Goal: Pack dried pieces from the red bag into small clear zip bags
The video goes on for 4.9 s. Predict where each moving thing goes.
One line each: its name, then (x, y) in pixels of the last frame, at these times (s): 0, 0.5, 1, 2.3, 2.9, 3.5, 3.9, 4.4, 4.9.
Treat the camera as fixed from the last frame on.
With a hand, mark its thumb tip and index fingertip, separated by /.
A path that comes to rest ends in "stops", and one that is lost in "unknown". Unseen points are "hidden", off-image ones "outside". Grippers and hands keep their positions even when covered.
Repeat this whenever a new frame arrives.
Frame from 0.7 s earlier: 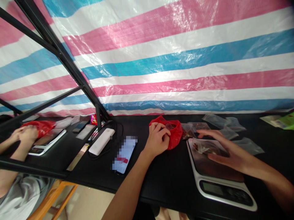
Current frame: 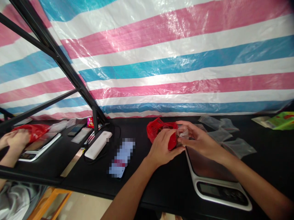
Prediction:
small clear zip bag of dried pieces: (183, 134) (174, 140) (175, 142) (183, 144) (191, 127) (192, 124) stops
small clear zip bag: (220, 135) (220, 135) (220, 135) (220, 135) (218, 135) (216, 134) (218, 128) (180, 139) (176, 139)
left hand: (185, 148)/(178, 132) (173, 145)/(174, 130) (172, 136)/(174, 139) (177, 142)/(178, 143) (169, 136)/(173, 132) (173, 148)/(179, 146) (170, 139)/(176, 136) (184, 148)/(181, 134) (180, 142)/(180, 137)
right hand: (179, 140)/(176, 125) (179, 137)/(178, 137) (180, 137)/(180, 139) (179, 140)/(179, 143) (198, 124)/(197, 123) (209, 131)/(206, 126) (213, 128)/(213, 124) (184, 141)/(177, 136) (184, 144)/(176, 136)

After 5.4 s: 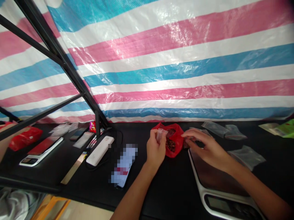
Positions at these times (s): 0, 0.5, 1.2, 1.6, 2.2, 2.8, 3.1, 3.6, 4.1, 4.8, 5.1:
small clear zip bag: (160, 135) (154, 135) (143, 133) (148, 134) (159, 138) (152, 135) (153, 135) (153, 135) (155, 135) (155, 135) (160, 138)
small clear scoop cup: (171, 131) (171, 131) (171, 131) (171, 131) (174, 136) (176, 139) (174, 139) (173, 141) (173, 140) (170, 132) (169, 137)
left hand: (166, 134)/(163, 134) (155, 141)/(154, 134) (147, 132)/(141, 131) (150, 132)/(145, 130) (164, 143)/(155, 135) (157, 138)/(150, 131) (159, 137)/(153, 131) (159, 137)/(154, 131) (160, 138)/(158, 133) (158, 135)/(156, 132) (161, 139)/(162, 135)
right hand: (186, 140)/(179, 135) (174, 137)/(175, 139) (186, 125)/(177, 125) (186, 129)/(182, 134) (178, 141)/(174, 141) (176, 142)/(174, 139) (174, 141)/(172, 139) (177, 142)/(171, 141) (174, 143)/(172, 141) (170, 138)/(168, 135) (171, 142)/(166, 138)

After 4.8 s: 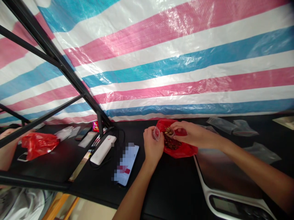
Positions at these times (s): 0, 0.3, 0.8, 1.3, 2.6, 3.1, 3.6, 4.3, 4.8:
small clear zip bag: (156, 134) (162, 137) (164, 139) (163, 140) (160, 139) (159, 140) (159, 139) (159, 138) (162, 139)
small clear scoop cup: (170, 132) (169, 137) (168, 138) (167, 137) (176, 142) (175, 143) (174, 142) (174, 142) (171, 134)
left hand: (160, 134)/(158, 130) (163, 138)/(164, 134) (167, 140)/(166, 134) (168, 139)/(167, 137) (162, 138)/(159, 136) (164, 145)/(160, 139) (164, 141)/(161, 139) (166, 139)/(161, 137) (168, 138)/(167, 137)
right hand: (172, 137)/(170, 134) (173, 142)/(168, 137) (173, 141)/(165, 136) (171, 140)/(162, 137) (182, 139)/(175, 141) (182, 144)/(177, 143) (179, 143)/(176, 140) (177, 146)/(173, 142) (175, 138)/(172, 135)

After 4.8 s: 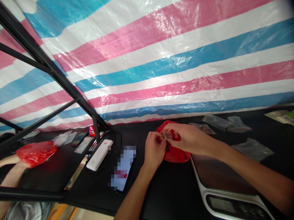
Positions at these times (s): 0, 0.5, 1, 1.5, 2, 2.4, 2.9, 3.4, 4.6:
small clear scoop cup: (166, 135) (163, 133) (173, 141) (171, 141) (170, 141) (170, 141) (169, 141) (165, 137) (160, 135)
left hand: (164, 139)/(163, 138) (163, 138)/(162, 139) (162, 141)/(160, 137) (161, 139)/(162, 137) (161, 137)/(160, 136) (163, 139)/(162, 136) (164, 138)/(163, 134) (158, 136)/(158, 135) (163, 139)/(159, 136)
right hand: (170, 139)/(167, 136) (168, 133)/(161, 130) (178, 141)/(174, 137) (174, 143)/(173, 139) (174, 143)/(172, 140) (174, 143)/(171, 140) (172, 144)/(169, 142) (168, 139)/(166, 138) (167, 136)/(156, 129)

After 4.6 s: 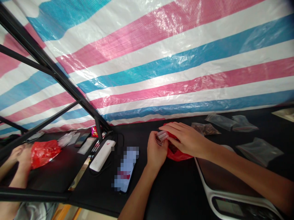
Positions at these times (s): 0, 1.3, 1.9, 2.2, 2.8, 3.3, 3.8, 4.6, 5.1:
small clear zip bag: (159, 141) (164, 144) (157, 141) (161, 140) (178, 144) (169, 140) (166, 141) (173, 145) (228, 154)
red plastic bag: (177, 144) (177, 144) (177, 144) (177, 144) (177, 144) (177, 144) (172, 142) (171, 139) (171, 139)
small clear scoop cup: (162, 135) (175, 143) hidden hidden hidden hidden (173, 141) stops
left hand: (166, 139)/(162, 136) (164, 145)/(168, 140) (163, 140)/(156, 129) (169, 144)/(158, 128) (188, 155)/(180, 139) (167, 146)/(169, 141) (165, 144)/(166, 143) (181, 149)/(175, 139) (185, 158)/(184, 146)
right hand: (169, 136)/(159, 129) (183, 142)/(177, 145) (167, 151)/(162, 148) (170, 147)/(167, 148) (187, 142)/(184, 131) (181, 149)/(176, 140) (182, 152)/(179, 153) (185, 148)/(181, 148) (213, 140)/(217, 143)

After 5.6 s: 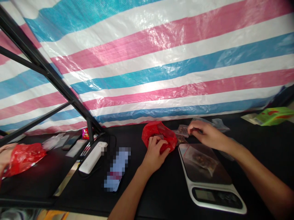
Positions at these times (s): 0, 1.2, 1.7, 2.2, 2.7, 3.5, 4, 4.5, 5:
small clear zip bag: (202, 160) (201, 160) (169, 144) (156, 139) (153, 141) (153, 141) (159, 140) (178, 143) (197, 156)
left hand: (168, 149)/(168, 145) (159, 141)/(163, 143) (176, 155)/(170, 138) (154, 143)/(155, 135) (150, 144)/(152, 139) (151, 144)/(154, 136) (159, 143)/(157, 131) (165, 148)/(166, 137) (161, 145)/(167, 144)
right hand: (191, 132)/(189, 135) (183, 147)/(185, 150) (179, 141)/(176, 142) (178, 135)/(174, 133) (175, 137)/(172, 139) (176, 138)/(172, 140) (175, 141)/(168, 135) (183, 137)/(182, 138) (186, 136)/(186, 137)

